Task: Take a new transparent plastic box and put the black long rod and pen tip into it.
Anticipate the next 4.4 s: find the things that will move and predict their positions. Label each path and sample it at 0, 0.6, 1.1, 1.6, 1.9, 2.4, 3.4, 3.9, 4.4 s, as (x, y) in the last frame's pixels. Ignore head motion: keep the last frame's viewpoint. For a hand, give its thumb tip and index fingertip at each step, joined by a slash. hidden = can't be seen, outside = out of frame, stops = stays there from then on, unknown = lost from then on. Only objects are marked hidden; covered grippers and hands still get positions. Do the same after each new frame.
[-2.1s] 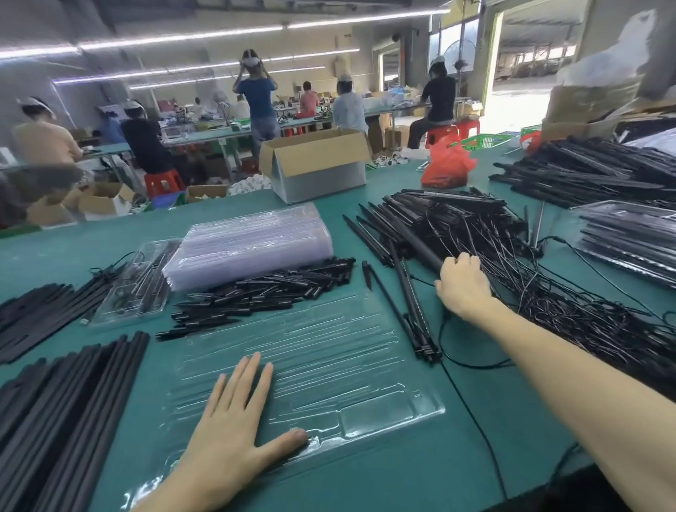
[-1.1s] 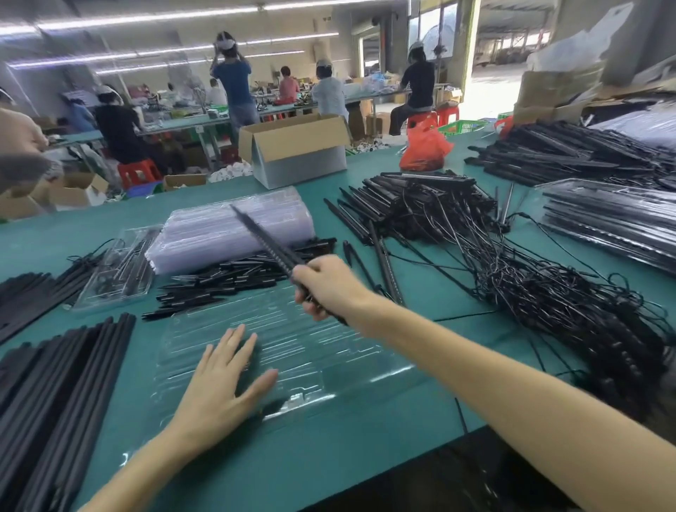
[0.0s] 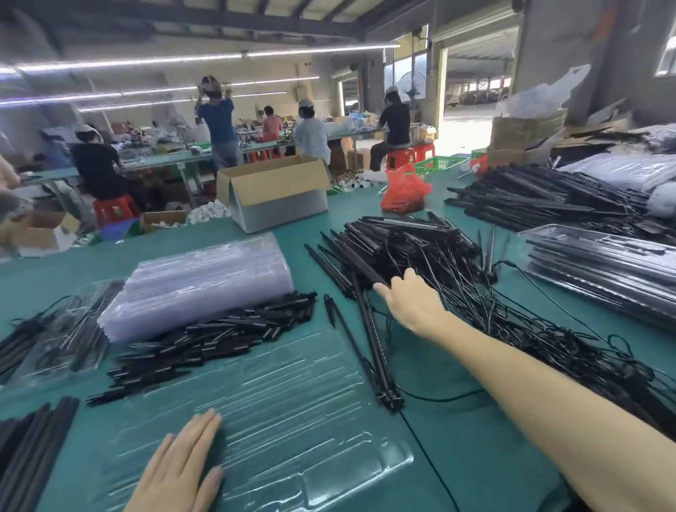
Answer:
black light strip with wire: (364, 269) (338, 283) stops
black light strip with wire: (407, 223) (398, 212) (391, 204) (329, 163) (217, 124) (112, 329) (172, 388) (85, 426) outside

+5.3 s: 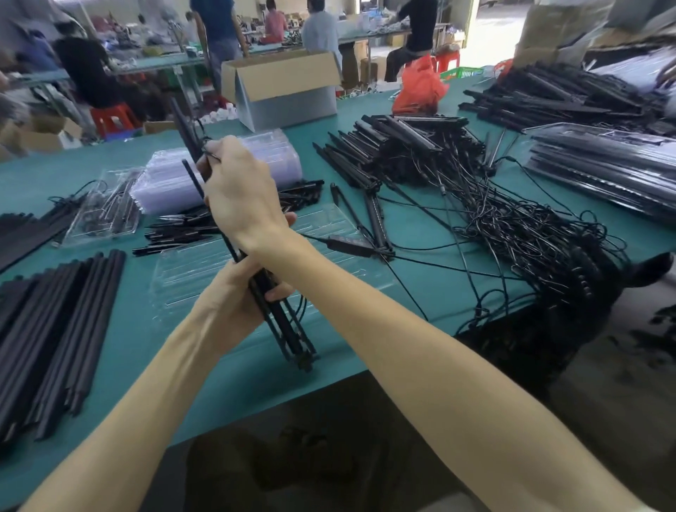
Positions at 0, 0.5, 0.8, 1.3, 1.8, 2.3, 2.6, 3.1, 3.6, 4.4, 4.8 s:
black light strip with wire: (245, 259) (213, 224) (206, 213) (270, 238) (251, 245) (230, 238) (246, 245) (254, 250) (244, 249) (167, 206) (196, 238)
black light strip with wire: (407, 134) (407, 134) (407, 134) (407, 134) (407, 134) (407, 134) (407, 134) (407, 134) (415, 170) (395, 173) (395, 173)
right hand: (231, 169)/(214, 174) (284, 199)/(296, 200) (350, 238)/(351, 248) (306, 206)/(300, 215) (360, 245)/(360, 241) (396, 274)/(402, 247) (438, 245)/(464, 236) (464, 256)/(463, 236) (476, 222)/(472, 209) (408, 259)/(413, 261) (371, 257)/(367, 258)

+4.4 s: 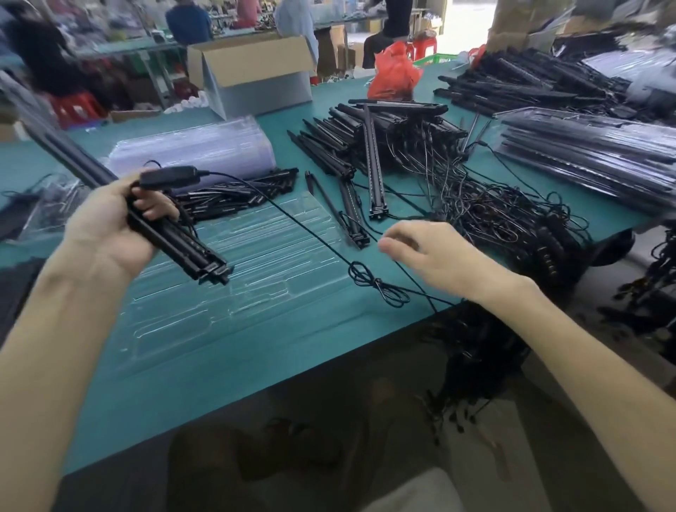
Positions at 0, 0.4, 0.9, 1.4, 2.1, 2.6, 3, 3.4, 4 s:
black light strip with wire: (121, 197) (151, 230) (186, 243) (126, 188) (138, 225) (238, 260) (254, 265) (260, 260) (251, 261)
left hand: (155, 167)/(135, 183) (178, 209)/(179, 205) (230, 214)/(237, 215) (187, 197)/(197, 201) (134, 247)/(133, 212) (249, 286)/(239, 257) (128, 265)/(150, 253) (172, 281)/(169, 274) (162, 249)/(171, 246)
right hand: (378, 245)/(384, 247) (339, 244)/(337, 245) (174, 104)/(193, 106) (203, 133)/(191, 135) (252, 259)/(253, 253) (270, 227)/(270, 238) (301, 222)/(299, 230) (311, 214)/(313, 224) (291, 238)/(312, 230)

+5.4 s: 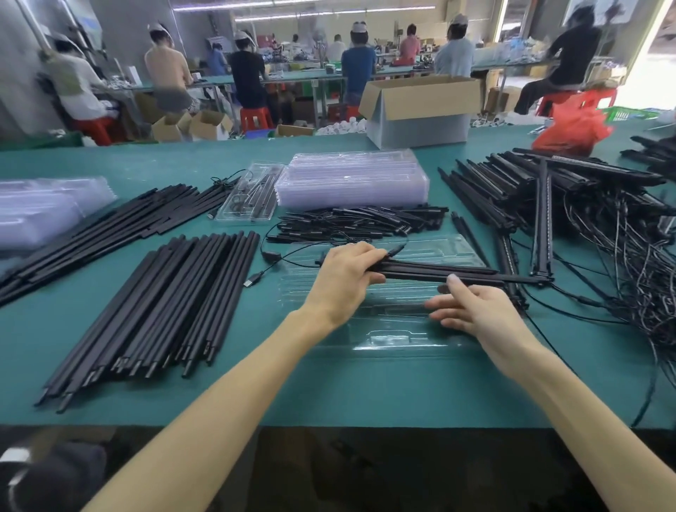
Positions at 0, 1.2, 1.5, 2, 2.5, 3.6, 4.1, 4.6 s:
black light strip with wire: (428, 271) (515, 264) (521, 277) (529, 282) stops
long black rod: hidden hidden hidden (225, 292) (350, 270) (371, 298) (369, 299) (370, 305)
left hand: (379, 274)/(383, 252) (242, 279)/(224, 275) (240, 282)/(222, 275) (236, 284)/(225, 290) (338, 272)/(328, 274) (354, 298)/(358, 293) (344, 297)/(351, 295) (353, 306)/(352, 298)
right hand: (448, 275)/(434, 297) (473, 254)/(502, 238) (482, 249)/(501, 239) (410, 284)/(410, 273) (408, 285)/(419, 247) (430, 289)/(419, 286) (425, 301)/(413, 284) (422, 295)/(420, 296)

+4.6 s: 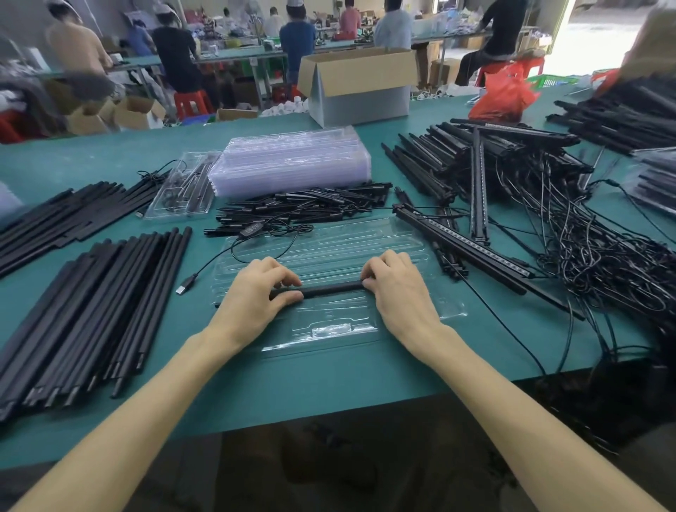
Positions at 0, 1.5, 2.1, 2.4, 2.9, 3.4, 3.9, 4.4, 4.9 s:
long black rod: (317, 291) (305, 282) (322, 279) (321, 279) (312, 281) (305, 281) (311, 281) stops
black pointed pen tip: hidden hidden hidden hidden hidden (336, 212) (335, 257) (361, 300) (361, 300)
left hand: (299, 294)/(297, 286) (293, 291)/(293, 278) (304, 277)/(311, 271) (298, 279)/(309, 274) (293, 279)/(304, 276) (291, 281)/(303, 278) (291, 282)/(295, 283) stops
right hand: (369, 274)/(367, 275) (351, 283)/(349, 264) (352, 290)/(355, 270) (345, 292)/(352, 273) (346, 224)/(339, 219) (333, 212)/(330, 208) (344, 259)/(339, 253) (368, 294)/(360, 296) (375, 278)/(367, 272)

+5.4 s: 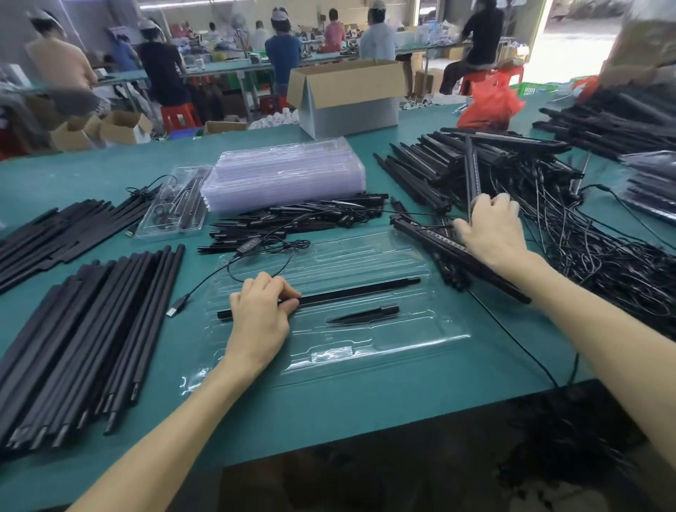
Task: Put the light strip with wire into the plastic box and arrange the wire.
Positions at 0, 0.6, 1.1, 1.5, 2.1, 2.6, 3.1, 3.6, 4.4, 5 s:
black light strip with wire: (465, 258) (471, 254) (395, 190) (310, 270) (312, 300) (304, 307) (311, 315) (328, 313) stops
long black rod: (321, 298) (322, 299) (321, 299) (296, 308) hidden hidden hidden hidden hidden hidden
left hand: (291, 299)/(296, 299) (291, 300)/(296, 299) (293, 299)/(296, 299) (211, 254)/(232, 258) (225, 285)/(236, 294) (213, 303)/(218, 303) (236, 319)/(233, 322) (280, 317)/(280, 303) (283, 316)/(279, 316) (303, 324)/(282, 310)
right hand: (457, 221)/(480, 213) (442, 246)/(461, 248) (378, 196)/(385, 187) (298, 285)/(304, 259) (312, 290)/(311, 293) (324, 291)/(331, 298) (358, 304)/(357, 295) (373, 290)/(368, 286) (361, 274)/(354, 267) (334, 286)/(340, 286)

